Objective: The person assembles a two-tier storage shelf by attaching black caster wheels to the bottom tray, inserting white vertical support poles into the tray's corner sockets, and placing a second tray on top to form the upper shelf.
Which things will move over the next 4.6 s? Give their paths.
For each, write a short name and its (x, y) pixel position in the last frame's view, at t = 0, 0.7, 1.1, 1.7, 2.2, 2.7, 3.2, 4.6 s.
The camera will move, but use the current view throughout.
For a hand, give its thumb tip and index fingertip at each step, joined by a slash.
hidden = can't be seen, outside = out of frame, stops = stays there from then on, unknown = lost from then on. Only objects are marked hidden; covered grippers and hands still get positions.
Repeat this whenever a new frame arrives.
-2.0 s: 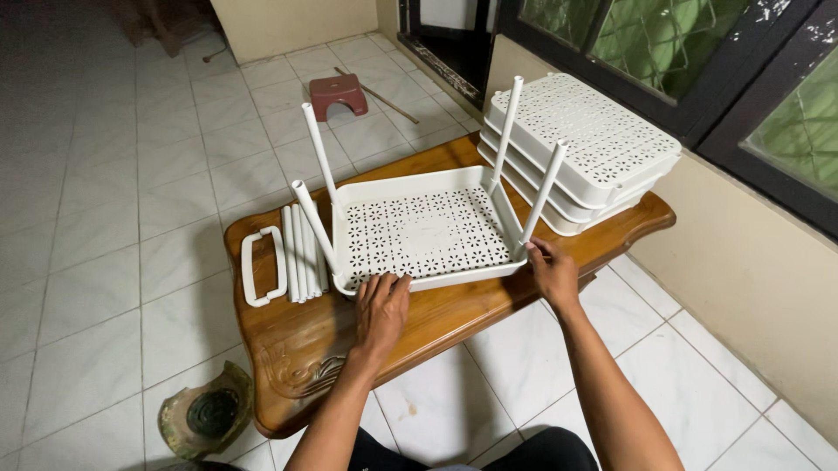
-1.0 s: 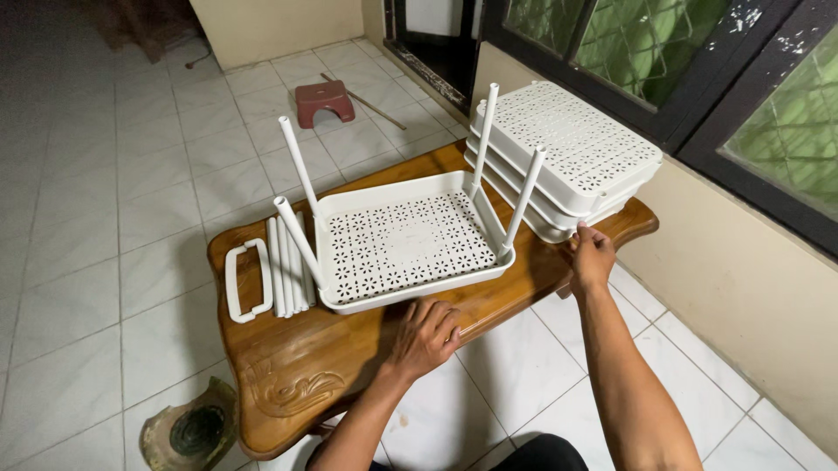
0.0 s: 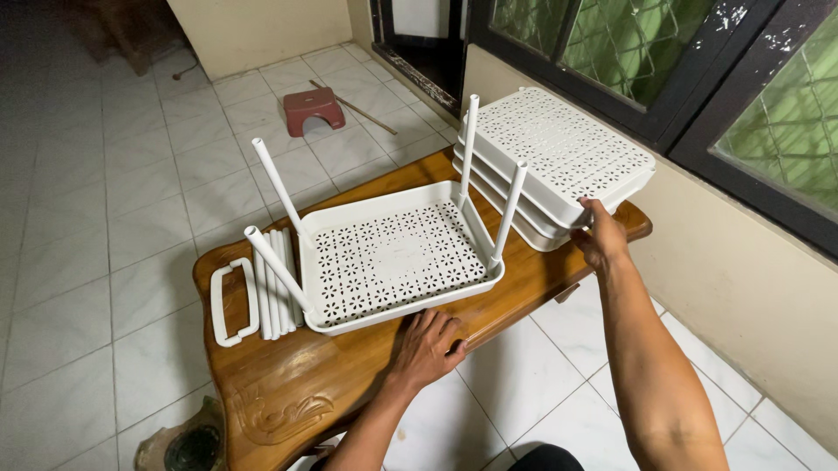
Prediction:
white perforated plastic tray: (557, 144) (577, 160) (612, 178) (642, 205) (662, 236) (661, 254) (693, 263) (608, 242)
left hand: (462, 342)/(457, 325) (516, 318)/(509, 297) (572, 256)/(533, 236) (587, 243)/(561, 229) (590, 258)/(574, 240) (589, 268)/(568, 247) (579, 269)/(565, 239) (469, 231)/(466, 175)
right hand: (585, 199)/(585, 206) (589, 221)/(586, 223) (614, 245)/(601, 247) (619, 288)/(612, 293) (742, 306)/(742, 317) (724, 299)/(706, 304) (763, 311)/(710, 300) (740, 360)/(820, 347)

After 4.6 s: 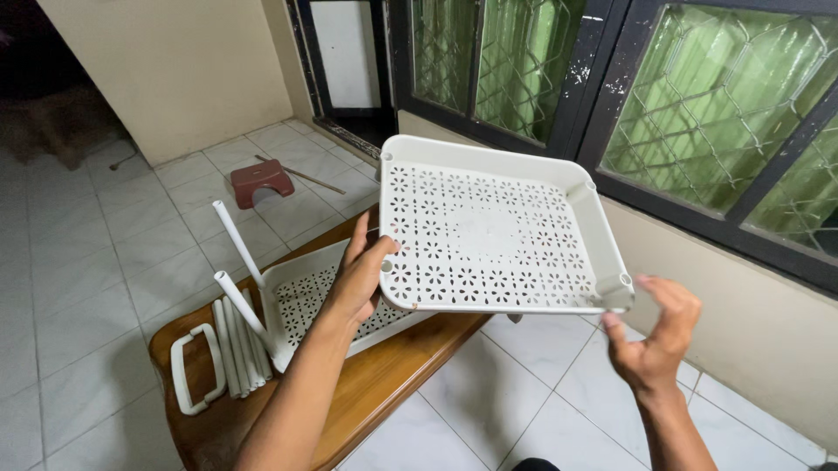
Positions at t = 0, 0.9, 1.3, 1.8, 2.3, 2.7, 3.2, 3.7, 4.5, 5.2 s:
white perforated plastic tray: (491, 233) (483, 218) (404, 191) (313, 183) (323, 187) (325, 188) (325, 186) (327, 189) stops
left hand: (395, 245)/(389, 205) (362, 269)/(365, 228) (274, 223)/(283, 184) (185, 218)/(197, 192) (204, 221)/(210, 200) (208, 226)/(214, 205) (200, 232)/(223, 229) (200, 240)/(228, 230) (193, 245)/(225, 235) (200, 247)/(232, 251)
right hand: (603, 305)/(642, 281) (611, 283)/(606, 266) (569, 188)/(545, 192) (449, 153)/(436, 158) (450, 155)/(438, 162) (454, 155)/(441, 160) (458, 151)/(438, 166) (452, 186)/(431, 190) (452, 192)/(440, 195) (445, 162)/(431, 174)

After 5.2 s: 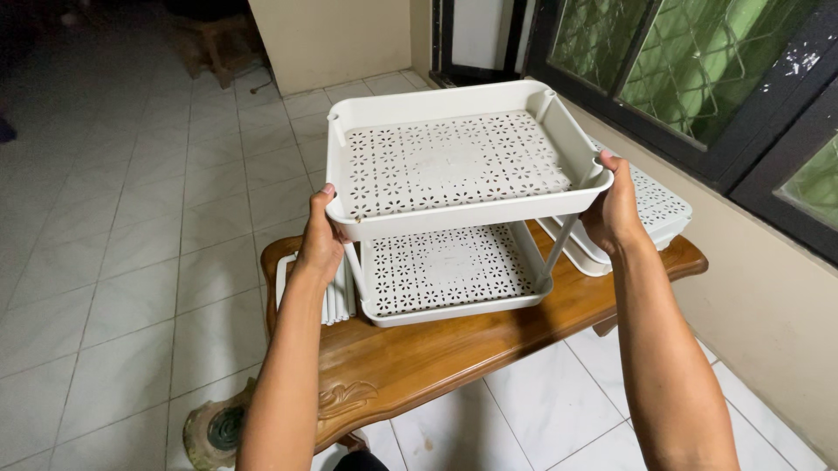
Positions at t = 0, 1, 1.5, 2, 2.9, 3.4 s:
white perforated tray with four poles and caster wheels: (449, 264) (446, 267) (454, 270) (458, 267) (461, 250) (458, 252)
white perforated plastic tray: (458, 161) (457, 160) (466, 156) (469, 152) (476, 140) (474, 143)
left hand: (327, 188)/(352, 198) (359, 294)/(355, 282) (423, 322)/(417, 308) (367, 260)/(361, 246) (425, 306)/(418, 289) (425, 319)/(424, 305)
right hand: (604, 153)/(574, 162) (493, 314)/(533, 292) (515, 260)/(542, 236) (429, 341)/(450, 314) (527, 305)/(531, 294) (509, 311)/(537, 291)

